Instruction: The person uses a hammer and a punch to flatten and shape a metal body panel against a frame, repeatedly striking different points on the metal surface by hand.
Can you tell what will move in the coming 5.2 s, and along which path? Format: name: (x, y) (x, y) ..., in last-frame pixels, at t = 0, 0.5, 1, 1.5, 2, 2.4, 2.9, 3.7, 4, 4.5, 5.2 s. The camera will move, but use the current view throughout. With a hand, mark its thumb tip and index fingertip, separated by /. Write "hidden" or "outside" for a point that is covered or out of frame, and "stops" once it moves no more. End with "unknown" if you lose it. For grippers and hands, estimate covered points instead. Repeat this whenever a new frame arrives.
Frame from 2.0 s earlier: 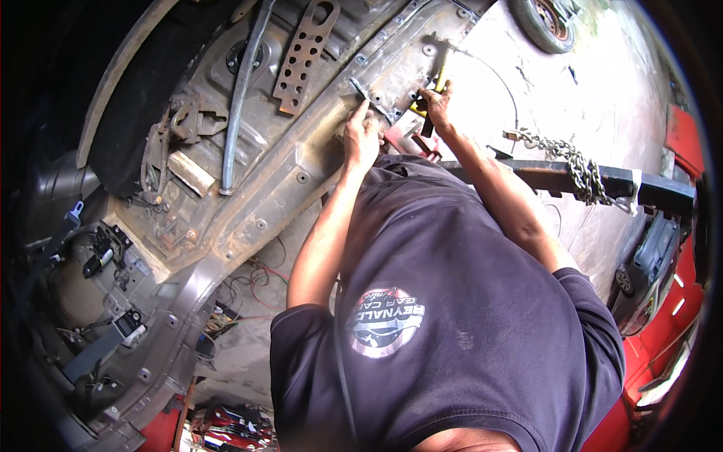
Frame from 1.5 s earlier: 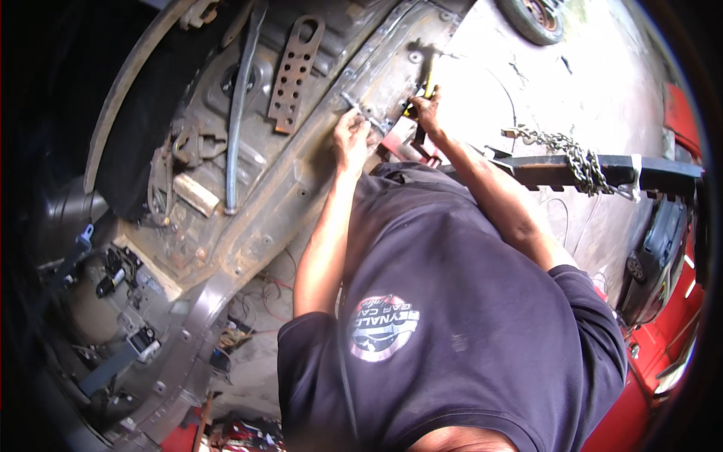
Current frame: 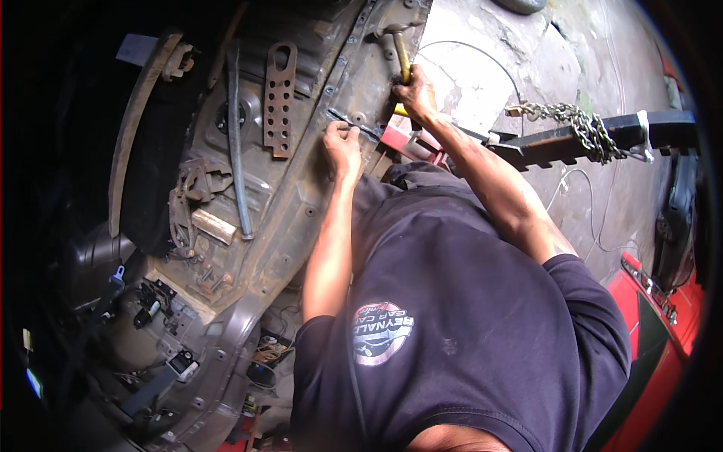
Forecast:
yellow-handled hammer: (406, 75) (398, 71) (395, 80) (316, 129) (316, 127) (317, 123) (317, 121) (316, 123) (315, 123) (316, 122) (308, 132)
left hand: (357, 129)/(349, 126) (358, 127)/(344, 125) (354, 116)/(345, 117) (319, 115)/(315, 114) (327, 121)/(320, 126) (335, 117)/(322, 122) (335, 116)/(320, 119) (334, 112)/(321, 117) (332, 113)/(320, 117) (332, 113)/(317, 118) (316, 116)/(309, 127)
right hand: (397, 86)/(407, 77) (396, 90)/(403, 76) (393, 97)/(398, 88) (412, 59)/(426, 47) (409, 60)/(424, 49) (408, 61)/(422, 50) (408, 62)/(421, 49) (409, 66)/(422, 50) (406, 73)/(413, 59) (400, 88)/(408, 74) (402, 90)/(405, 82)

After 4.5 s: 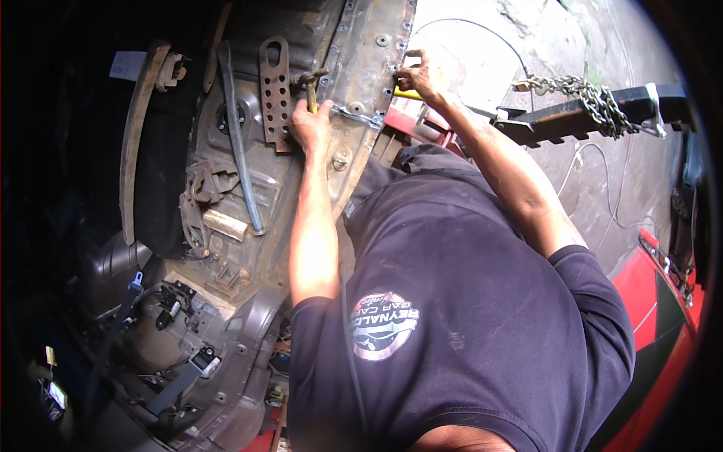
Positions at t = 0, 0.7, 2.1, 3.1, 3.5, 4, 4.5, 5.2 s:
yellow-handled hammer: (313, 115) (306, 126) (279, 184) (284, 198) (284, 198) (284, 198) (287, 192) (457, 246)
gray sheet-metal panel: (369, 53) (369, 53) (369, 53) (358, 55) (276, 95) (236, 183) (238, 192) (289, 165)
left hand: (329, 104)/(315, 111) (313, 109)/(308, 120) (290, 166)/(284, 166) (336, 110)/(319, 94) (268, 143)/(270, 141) (226, 218)/(231, 219) (228, 223)/(233, 222) (261, 189)/(259, 189)
right hand: (396, 71)/(402, 56) (398, 73)/(400, 64) (399, 150)/(399, 143) (363, 85)/(368, 84) (318, 149)/(309, 141) (293, 190)/(304, 184) (287, 175)/(301, 168) (454, 229)/(461, 230)

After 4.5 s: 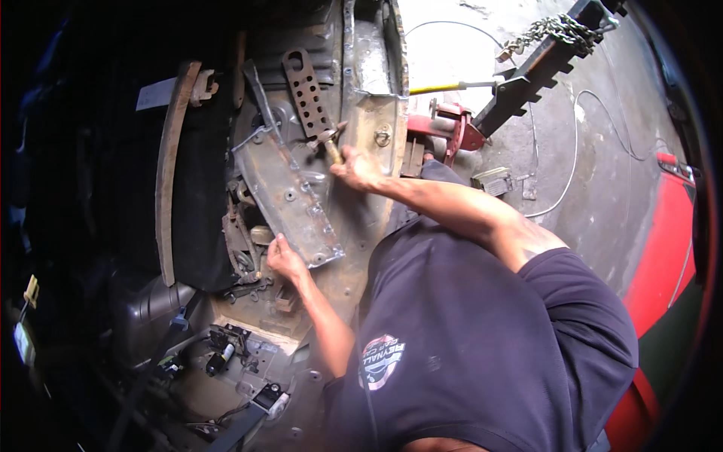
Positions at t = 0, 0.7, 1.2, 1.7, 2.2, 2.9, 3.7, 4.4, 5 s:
yellow-handled hammer: (342, 169) (513, 202) (501, 249) (514, 230) (532, 198) (553, 166) (581, 109) (516, 28) outside
gray sheet-metal panel: (286, 197) (334, 161) (336, 154) stops
left hand: (279, 233)/(285, 233) (310, 189)/(307, 192) (361, 157)/(345, 131) (399, 165)/(389, 134) (397, 165)/(372, 138) (385, 176)/(366, 158) (392, 170)/(373, 151) (395, 180)/(376, 162) (423, 173)/(384, 186)
right hand: (336, 165)/(347, 159) (504, 191)/(510, 192) (495, 244)/(500, 245) (508, 227)/(509, 227) (526, 199)/(525, 200) (545, 169)/(545, 165) (574, 106)/(575, 103) (508, 30)/(507, 32) (487, 6)/(489, 8)

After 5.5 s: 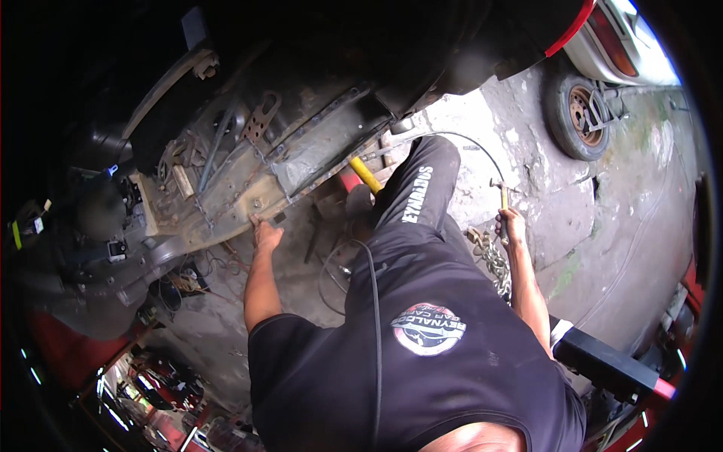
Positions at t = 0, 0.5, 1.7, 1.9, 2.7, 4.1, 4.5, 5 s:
yellow-handled hammer: (504, 211) (511, 188) (377, 139) (395, 131) (356, 100) (344, 96) stops
long gray steel punch bar: (212, 150) (212, 150) (212, 150) (212, 150) (212, 150) (231, 134) (234, 211) (349, 230)
left hand: (280, 228)/(254, 214) (277, 222)/(257, 208) (283, 214)/(257, 210) (319, 200)/(295, 199) (404, 231)/(396, 224) (409, 241)/(406, 240) (303, 247)/(287, 240) (379, 278)/(372, 276)
right hand: (500, 210)/(499, 210) (510, 186)/(513, 173) (401, 147)/(390, 138) (403, 143)/(394, 136) (366, 102)/(366, 96) (242, 111)/(246, 96) (311, 163)/(304, 148) (359, 157)/(340, 144)

